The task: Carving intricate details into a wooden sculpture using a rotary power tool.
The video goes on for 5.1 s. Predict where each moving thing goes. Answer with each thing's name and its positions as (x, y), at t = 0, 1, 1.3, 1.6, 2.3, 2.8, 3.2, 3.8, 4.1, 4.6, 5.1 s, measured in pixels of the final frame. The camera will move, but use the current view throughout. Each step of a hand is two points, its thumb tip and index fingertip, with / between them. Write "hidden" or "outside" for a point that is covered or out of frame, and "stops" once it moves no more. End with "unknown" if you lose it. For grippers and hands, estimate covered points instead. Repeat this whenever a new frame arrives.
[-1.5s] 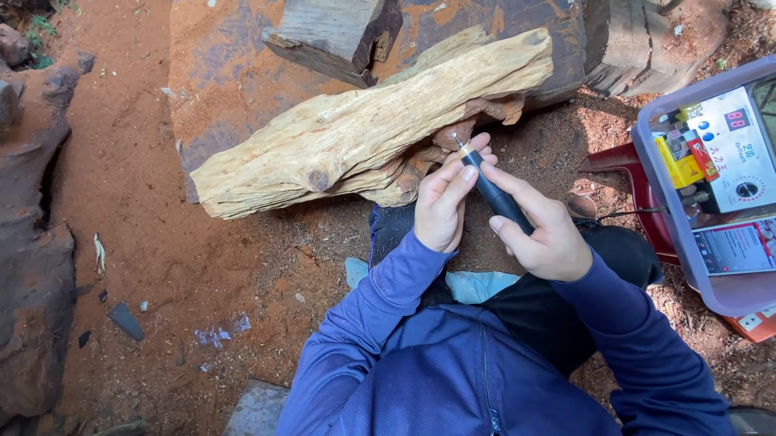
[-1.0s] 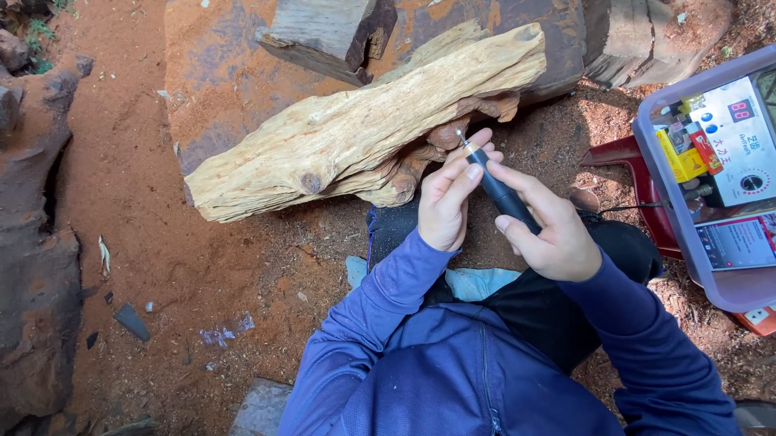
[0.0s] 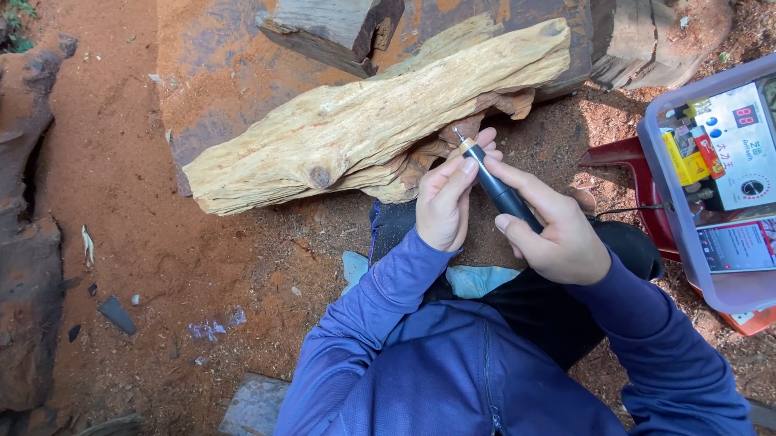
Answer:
black rotary carving tool: (500, 191) (507, 207) (511, 211) (507, 213) (669, 168) (611, 249) (566, 234) (548, 224) (557, 227) (558, 223) (561, 221)
left hand: (474, 164)/(495, 152) (471, 178)/(497, 175) (478, 181)/(507, 177) (494, 176)/(518, 176) (632, 111)/(688, 96) (582, 192)/(601, 198) (508, 180)/(526, 169) (492, 169)/(515, 172) (506, 171)/(527, 173) (505, 174)/(525, 172) (513, 167)/(533, 165)
right hand: (508, 221)/(489, 165) (520, 243)/(528, 194) (541, 270)/(534, 234) (612, 288)/(641, 261) (582, 241)/(579, 206) (555, 229)/(576, 184) (522, 205)/(522, 172) (502, 194)/(507, 167) (511, 194)/(513, 166) (518, 189)/(519, 163) (523, 190)/(525, 162)

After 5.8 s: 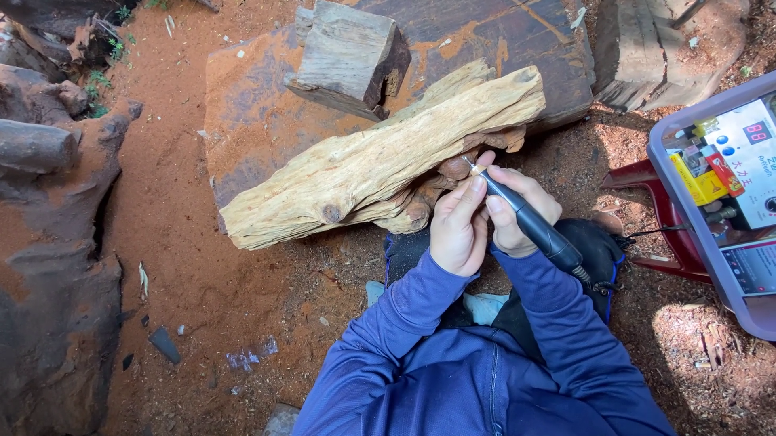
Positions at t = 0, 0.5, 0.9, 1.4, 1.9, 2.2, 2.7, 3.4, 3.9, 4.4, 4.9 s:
black rotary carving tool: (530, 222) (546, 248) (486, 244) (475, 238) (476, 239) (482, 237) (497, 234) (512, 229) (504, 236) (505, 235) (553, 241)
left hand: (481, 177)/(498, 170) (505, 201)/(516, 186) (450, 201)/(470, 184) (449, 190)/(466, 180) (448, 189)/(464, 183) (453, 188)/(468, 175) (471, 183)/(487, 166) (477, 182)/(491, 168) (474, 181)/(495, 173) (477, 182)/(503, 182) (491, 222)/(501, 197)
right hand: (492, 196)/(492, 171) (510, 228)/(516, 191) (448, 232)/(449, 196) (436, 221)/(440, 190) (437, 222)/(440, 191) (446, 221)/(454, 188) (460, 213)/(471, 176) (478, 204)/(482, 170) (465, 212)/(477, 179) (470, 208)/(483, 174) (525, 218)/(537, 187)

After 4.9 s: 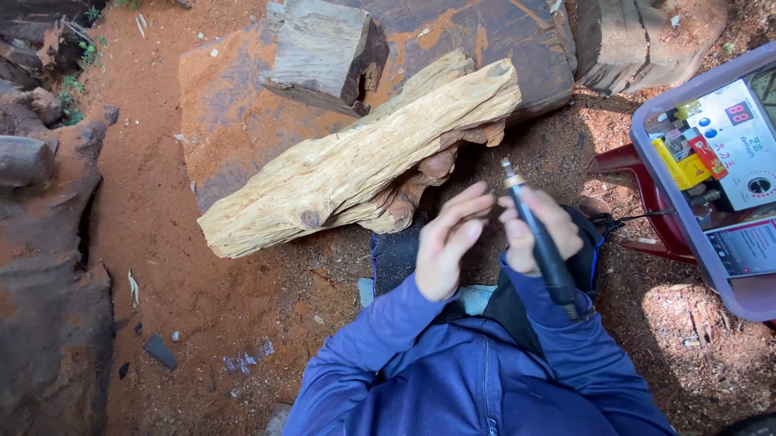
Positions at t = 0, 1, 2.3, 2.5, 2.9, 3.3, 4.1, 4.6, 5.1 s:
black rotary carving tool: (541, 242) (571, 224) (589, 211) (596, 161) (554, 137) (512, 169) (474, 156) (472, 171) (468, 175)
pale log sculpture with carved figure: (360, 159) (324, 116) (322, 135) stops
left hand: (478, 225)/(487, 199) (303, 89)/(286, 81) (403, 211)/(410, 215) (485, 185)/(503, 167) (482, 122)/(505, 104) (456, 139)/(464, 136) (423, 134)/(433, 125) (447, 141)/(455, 136) (448, 139)/(455, 139)
right hand: (513, 220)/(524, 188) (553, 204)/(564, 171) (562, 184)/(578, 148) (560, 131)/(578, 87) (529, 102)/(529, 59) (484, 148)/(477, 109) (419, 136)/(428, 117) stops

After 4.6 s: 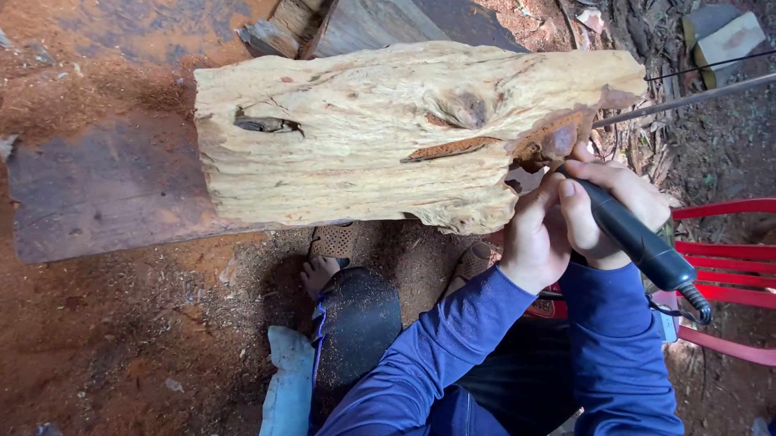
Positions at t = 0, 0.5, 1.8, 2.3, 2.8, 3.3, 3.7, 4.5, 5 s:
black rotary carving tool: (626, 226) (625, 230) (639, 222) (642, 215) (648, 207) (645, 197) (636, 198) (603, 231) (561, 227)
left hand: (553, 181)/(570, 179) (555, 179)/(572, 183) (560, 187)/(572, 183) (568, 189)/(579, 182) (578, 187)/(583, 179) (575, 182)/(582, 176) (563, 180)/(572, 171) (534, 177)/(556, 161) (511, 183)/(536, 167)
right hand: (563, 183)/(574, 164) (564, 178)/(575, 161) (575, 180)/(581, 160) (588, 184)/(590, 167) (606, 180)/(595, 167) (605, 179)/(596, 162) (591, 177)/(586, 158) (580, 224)/(592, 170) (518, 191)/(521, 160)

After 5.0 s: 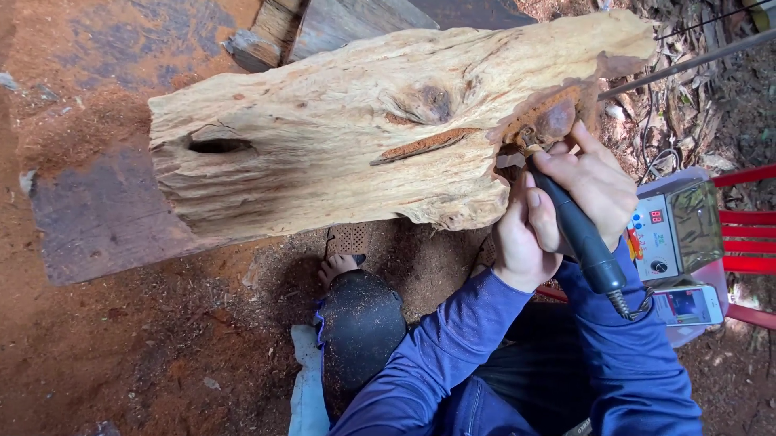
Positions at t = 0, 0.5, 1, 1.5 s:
black rotary carving tool: (576, 226) (578, 229) (577, 227) (613, 239)
left hand: (523, 181)/(551, 164) (530, 179)/(556, 165) (531, 180)/(556, 167) (565, 197)/(574, 149)
right hand: (532, 188)/(535, 156) (535, 192)/(543, 155) (537, 192)/(547, 155) (582, 241)/(586, 175)

